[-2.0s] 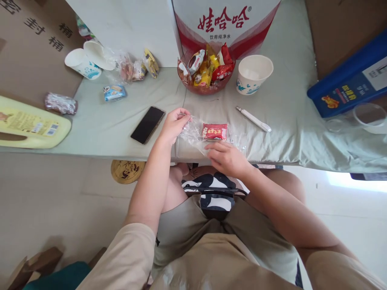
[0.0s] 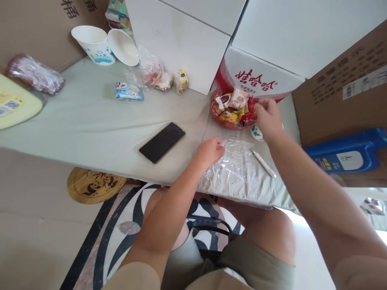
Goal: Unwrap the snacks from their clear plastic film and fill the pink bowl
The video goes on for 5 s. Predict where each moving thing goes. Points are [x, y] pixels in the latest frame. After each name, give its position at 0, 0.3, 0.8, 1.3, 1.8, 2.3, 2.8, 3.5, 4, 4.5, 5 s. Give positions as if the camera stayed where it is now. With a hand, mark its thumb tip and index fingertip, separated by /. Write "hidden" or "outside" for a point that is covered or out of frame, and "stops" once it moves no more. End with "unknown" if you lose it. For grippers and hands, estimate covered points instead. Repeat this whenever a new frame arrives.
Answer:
clear plastic film: [229, 165] [225, 168] [227, 165] [241, 171] [244, 165] [246, 173] [243, 177] [241, 169] [238, 174] [230, 174] [227, 175]
left hand: [220, 148]/[222, 149] [220, 148]/[220, 149] [218, 142]/[216, 141] [234, 203]/[240, 185] [217, 167]/[219, 169] [218, 159]/[214, 158] [214, 153]/[212, 154] [206, 153]/[207, 147] [209, 155]/[215, 152] [202, 161]/[206, 157] [198, 159]/[204, 147]
right hand: [256, 103]/[254, 104] [236, 195]/[235, 183] [246, 202]/[238, 195] [271, 198]/[260, 193] [275, 191]/[270, 188] [281, 189]/[279, 191] [276, 189]/[282, 183] [270, 190]/[284, 177] [268, 192]/[262, 182] [261, 191]/[255, 178] [257, 193]/[250, 180]

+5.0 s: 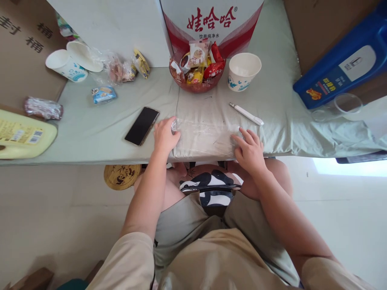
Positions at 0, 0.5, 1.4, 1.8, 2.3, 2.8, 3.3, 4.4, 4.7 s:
clear plastic film: [206, 139] [217, 168] [206, 119] [228, 107] [216, 112] [215, 114] [213, 126] [221, 118] [222, 115]
left hand: [176, 133]/[177, 120] [176, 134]/[182, 121] [180, 96]/[183, 95] [210, 110]/[217, 120] [207, 113]/[209, 109] [201, 106]/[200, 114] [207, 117]/[201, 115] [211, 117]/[210, 113] [206, 106]/[203, 112]
right hand: [239, 147]/[230, 137] [239, 159]/[233, 157] [209, 120]/[213, 122] [225, 107]/[226, 114] [221, 116]/[219, 111] [228, 109]/[227, 118] [219, 122]/[225, 103] [226, 112]/[230, 115] [241, 99]/[236, 112]

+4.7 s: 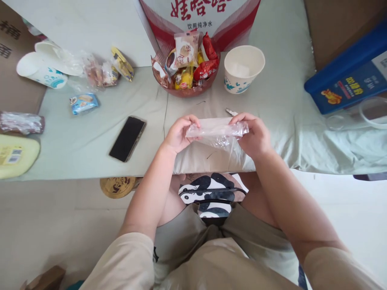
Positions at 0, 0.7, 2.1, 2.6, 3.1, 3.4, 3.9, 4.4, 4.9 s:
clear plastic film: [216, 130] [218, 119] hidden hidden hidden hidden hidden hidden hidden
yellow snack packets: [122, 64] [122, 64] [122, 64] [122, 64] [122, 64] [125, 69] [127, 83] [163, 120] [179, 125]
clear plastic film: [122, 64] [122, 64] [122, 64] [122, 64] [122, 64] [125, 69] [126, 82] [165, 120] [181, 125]
white utility knife: [235, 114] [235, 114] [235, 114] [235, 114] [235, 114] [232, 116] [228, 119] [224, 123] [225, 126]
left hand: [197, 119]/[194, 126] [209, 127]/[202, 118] [184, 117]/[188, 119] [180, 114]/[184, 119] [150, 133]/[153, 144] [136, 140]/[139, 150] [127, 125]/[131, 126] [162, 125]/[156, 119] [178, 134]/[170, 116]
right hand: [239, 113]/[233, 126] [223, 130]/[230, 130] [238, 72]/[239, 69] [245, 28]/[248, 39] [123, 67]/[121, 61] [132, 81]/[124, 71] [129, 104]/[119, 85] [229, 128]/[230, 118] [233, 133]/[233, 140]

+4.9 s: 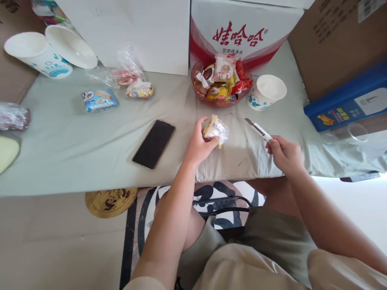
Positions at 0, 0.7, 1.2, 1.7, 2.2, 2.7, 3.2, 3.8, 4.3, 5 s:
yellow snack packets: [215, 130] [217, 126] [231, 135] [234, 139] [234, 142] [233, 143] [233, 143] [230, 135] [234, 136] [237, 141]
clear plastic film: [218, 130] [217, 125] [231, 134] [234, 138] [221, 138] [223, 141] [225, 141] [226, 134] [228, 137] [229, 141]
left hand: [217, 138]/[209, 121] [222, 130]/[210, 118] [234, 141]/[233, 130] [237, 145]/[235, 136] [208, 128]/[204, 133] [221, 133]/[214, 126] [225, 139]/[220, 131] [200, 134]/[198, 128] [216, 144]/[215, 141] [220, 147]/[219, 138]
right hand: [269, 140]/[265, 146] [271, 145]/[265, 143] [256, 141]/[251, 134] [244, 144]/[238, 140] [245, 143]/[235, 131] [240, 147]/[228, 140] [233, 149]/[230, 142] [256, 130]/[253, 123] [249, 139]/[245, 136] [248, 148]/[245, 139]

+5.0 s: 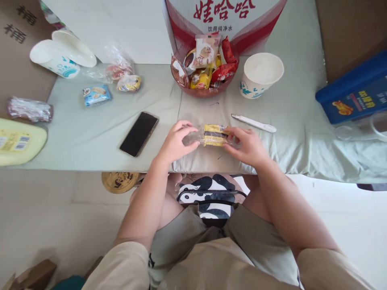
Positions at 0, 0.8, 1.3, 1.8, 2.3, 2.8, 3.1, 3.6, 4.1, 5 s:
yellow snack packets: [214, 135] [214, 139] [212, 140] [216, 139] [235, 111] [192, 67] [190, 84] [197, 82] stops
clear plastic film: [206, 135] [202, 145] [208, 148] [204, 141] [209, 144] [202, 146] [198, 144] [195, 143] [199, 145] [204, 148]
left hand: [196, 141]/[197, 132] [181, 125]/[181, 126] [200, 145]/[202, 138] [193, 128]/[194, 133] [186, 126]/[186, 135] [183, 125]/[184, 134] [181, 126]/[182, 135] [191, 127]/[191, 131] [181, 119]/[183, 122] [183, 116]/[183, 125]
right hand: [225, 144]/[223, 133] [234, 158]/[220, 156] [225, 148]/[220, 137] [218, 148]/[215, 130] [236, 119]/[235, 105] [194, 72]/[197, 62] [185, 88]/[186, 80] [208, 153]/[202, 145] [225, 163]/[219, 152] [233, 135]/[241, 137]

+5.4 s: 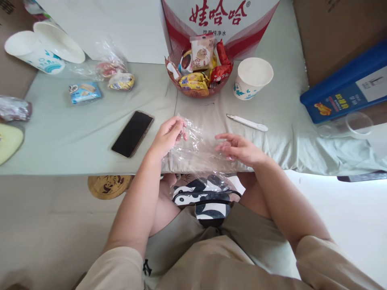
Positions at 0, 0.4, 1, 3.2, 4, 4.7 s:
clear plastic film: [200, 153] [200, 149] [197, 148] [200, 136] [201, 128] [206, 129]
left hand: [184, 117]/[184, 126] [176, 115]/[175, 125] [167, 109]/[169, 118] [166, 113]/[158, 108] [176, 142]/[178, 138] [164, 120]/[163, 125]
right hand: [222, 146]/[219, 140] [229, 138]/[239, 136] [228, 147]/[223, 134] [212, 172]/[200, 160] [233, 137]/[231, 140] [254, 121]/[239, 127]

